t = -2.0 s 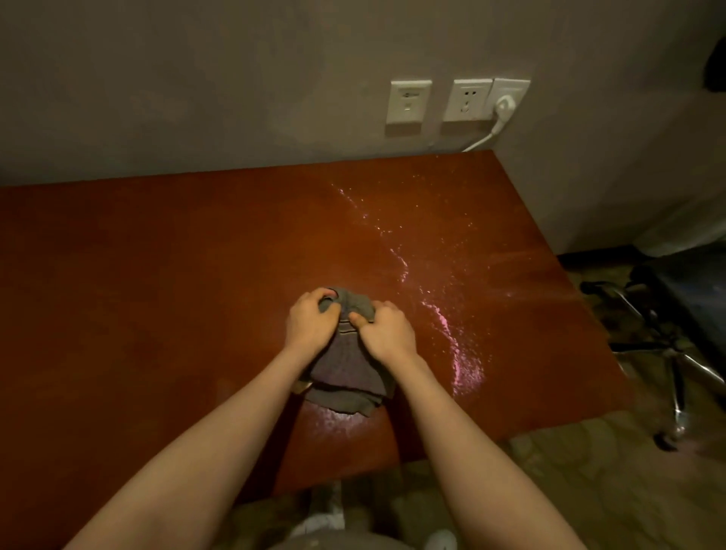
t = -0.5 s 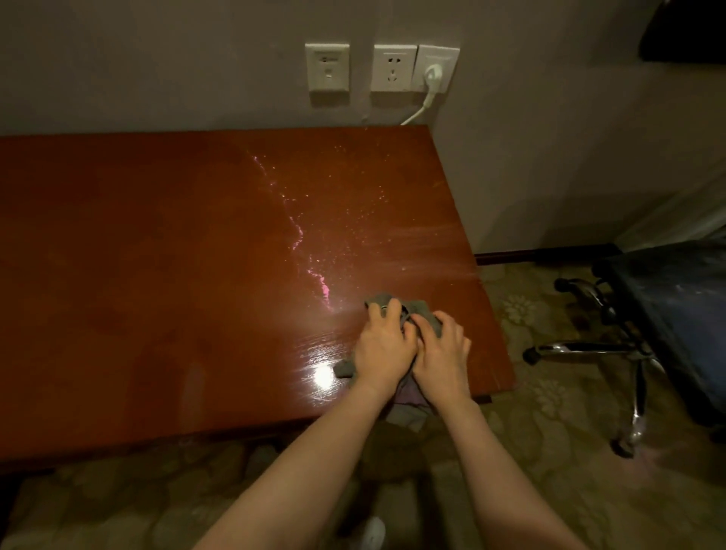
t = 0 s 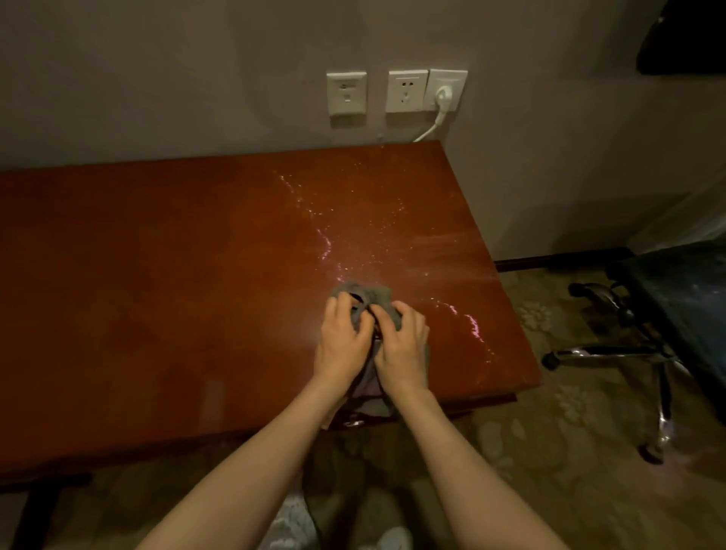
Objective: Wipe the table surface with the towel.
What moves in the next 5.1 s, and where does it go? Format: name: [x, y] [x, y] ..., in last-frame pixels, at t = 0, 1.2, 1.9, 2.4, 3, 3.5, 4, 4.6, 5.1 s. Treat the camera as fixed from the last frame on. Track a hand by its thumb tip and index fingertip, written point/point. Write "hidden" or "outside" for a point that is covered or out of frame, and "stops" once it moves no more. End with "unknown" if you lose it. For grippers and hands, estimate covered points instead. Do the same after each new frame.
gray towel: [369, 354] [356, 322] [392, 304] [264, 325] [271, 290] [356, 272] [382, 257] [242, 276] [255, 244]
left hand: [363, 309]/[358, 308] [348, 279]/[341, 281] [384, 262]/[376, 264] [243, 280]/[237, 284] [256, 250]/[245, 246] [350, 230]/[339, 225] [381, 219]/[372, 215] [226, 234]/[217, 231] [239, 208]/[226, 201]
right hand: [388, 336]/[375, 311] [359, 293]/[358, 285] [397, 276]/[393, 263] [260, 296]/[258, 284] [269, 258]/[270, 255] [361, 242]/[361, 235] [396, 236]/[392, 228] [242, 243]/[241, 241] [257, 217]/[253, 207]

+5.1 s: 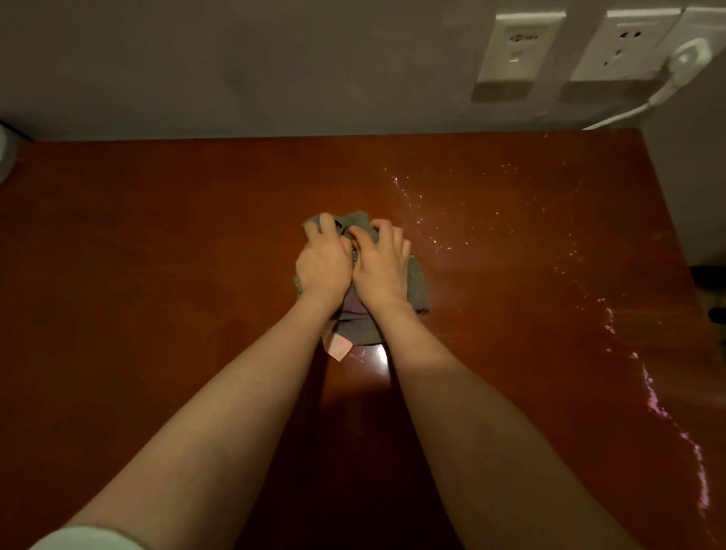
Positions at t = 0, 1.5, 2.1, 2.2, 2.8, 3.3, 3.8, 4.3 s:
gray towel: [356, 284] [357, 302] [319, 225] [315, 209] [312, 188] [388, 194] [501, 202] [563, 216]
left hand: [340, 233]/[323, 219] [343, 250]/[330, 243] [303, 178]/[286, 171] [300, 163]/[281, 154] [298, 140]/[283, 129] [383, 144]/[369, 131] [508, 148]/[496, 129] [557, 199]/[553, 173]
right hand: [363, 248]/[357, 230] [364, 290]/[358, 259] [328, 194]/[321, 174] [321, 171]/[314, 152] [312, 140]/[314, 134] [399, 144]/[400, 137] [526, 162]/[525, 144] [592, 181]/[595, 158]

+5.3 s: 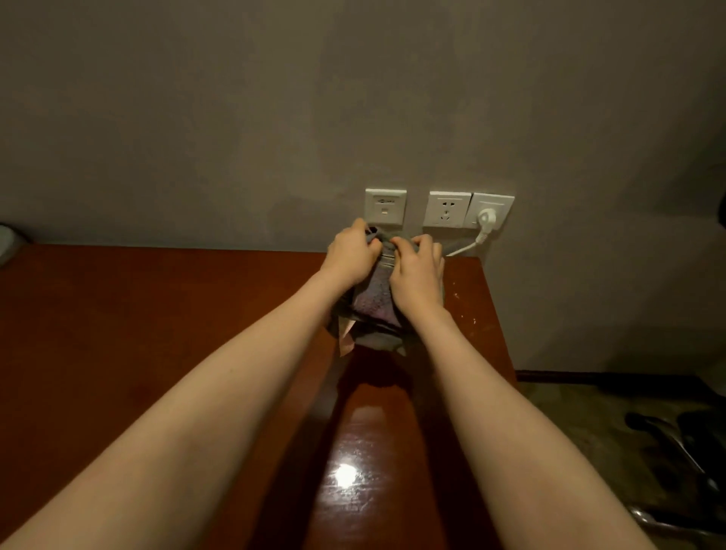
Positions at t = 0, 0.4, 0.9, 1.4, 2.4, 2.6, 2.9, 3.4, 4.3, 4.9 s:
gray towel: [377, 291] [339, 400] outside outside outside outside [542, 515] [545, 509] [462, 518] [536, 469]
left hand: [376, 236]/[365, 236] [336, 337]/[327, 334] [340, 491]/[333, 481] outside [531, 509]/[512, 482] [530, 483]/[516, 462] [546, 469]/[544, 456] [548, 451]/[548, 439] [452, 463]/[443, 448] [548, 414]/[531, 409]
right hand: [401, 254]/[397, 233] [366, 355]/[364, 326] [369, 520]/[368, 477] outside [537, 531]/[541, 514] [558, 504]/[544, 491] [565, 484]/[563, 464] [569, 471]/[561, 455] [482, 463]/[478, 458] [561, 433]/[551, 430]

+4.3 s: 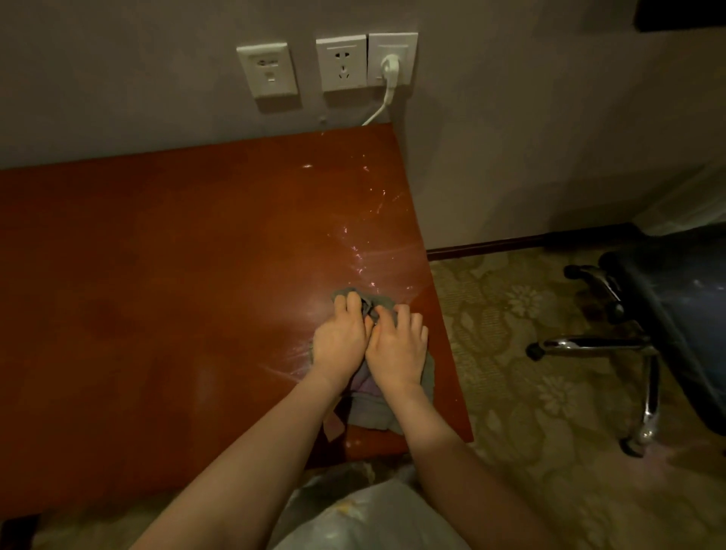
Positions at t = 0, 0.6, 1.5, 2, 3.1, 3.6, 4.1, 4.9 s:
gray towel: [368, 365] [437, 316] [349, 348] [350, 314] [404, 285] [300, 291] [300, 245] [279, 173]
left hand: [363, 325]/[350, 313] [448, 267]/[435, 266] [343, 298]/[329, 296] [348, 265]/[335, 265] [414, 241]/[402, 237] [291, 244]/[280, 253] [290, 201]/[278, 207] [263, 128]/[251, 130]
right hand: [378, 318]/[382, 316] [460, 281]/[455, 282] [361, 305]/[360, 298] [363, 267]/[367, 266] [427, 253]/[425, 248] [302, 243]/[309, 246] [300, 198]/[306, 206] [273, 129]/[281, 147]

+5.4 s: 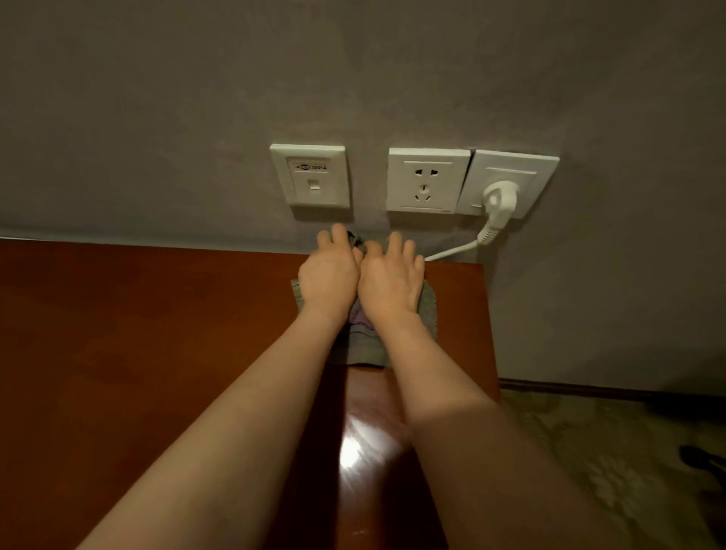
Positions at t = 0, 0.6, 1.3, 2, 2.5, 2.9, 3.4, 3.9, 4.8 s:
gray towel: [360, 310] [449, 333] [483, 441] [472, 459] [425, 339] [438, 324] [465, 337] [485, 386] [473, 331]
left hand: [360, 249]/[342, 257] [450, 263]/[433, 248] [474, 364]/[460, 355] [476, 358]/[454, 338] [415, 260]/[405, 259] [434, 255]/[425, 257] [470, 267]/[462, 255] [492, 316]/[488, 295] [462, 261]/[453, 261]
right hand: [364, 257]/[371, 276] [467, 270]/[468, 267] [494, 373]/[501, 365] [513, 384]/[500, 359] [440, 272]/[430, 262] [456, 255]/[453, 248] [489, 273]/[483, 285] [491, 352]/[492, 371] [480, 263]/[477, 261]

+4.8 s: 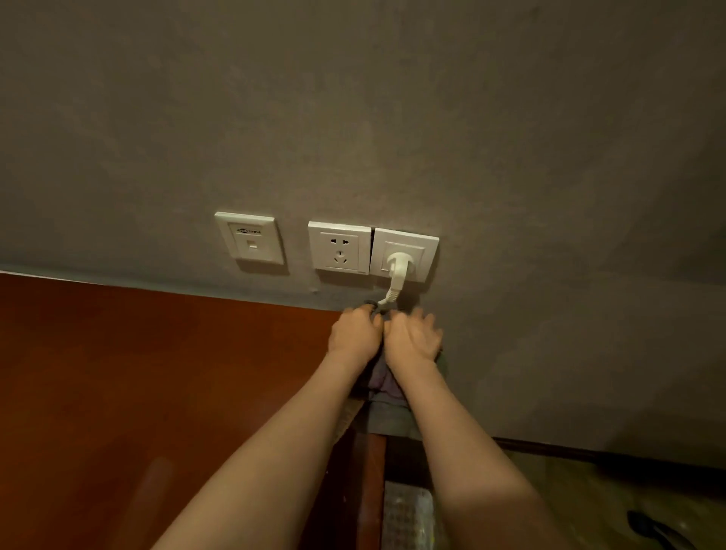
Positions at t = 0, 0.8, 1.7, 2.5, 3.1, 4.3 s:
gray towel: [382, 376] [333, 388] [362, 430] outside outside outside
left hand: [374, 314]/[371, 313] [329, 329]/[325, 318] [365, 369]/[364, 352] [320, 499]/[330, 457] [277, 477]/[278, 445] [235, 504]/[259, 477]
right hand: [390, 316]/[393, 315] [334, 341]/[344, 322] [374, 374]/[383, 355] [330, 516]/[351, 469] [277, 528]/[292, 503] [281, 537]/[278, 499]

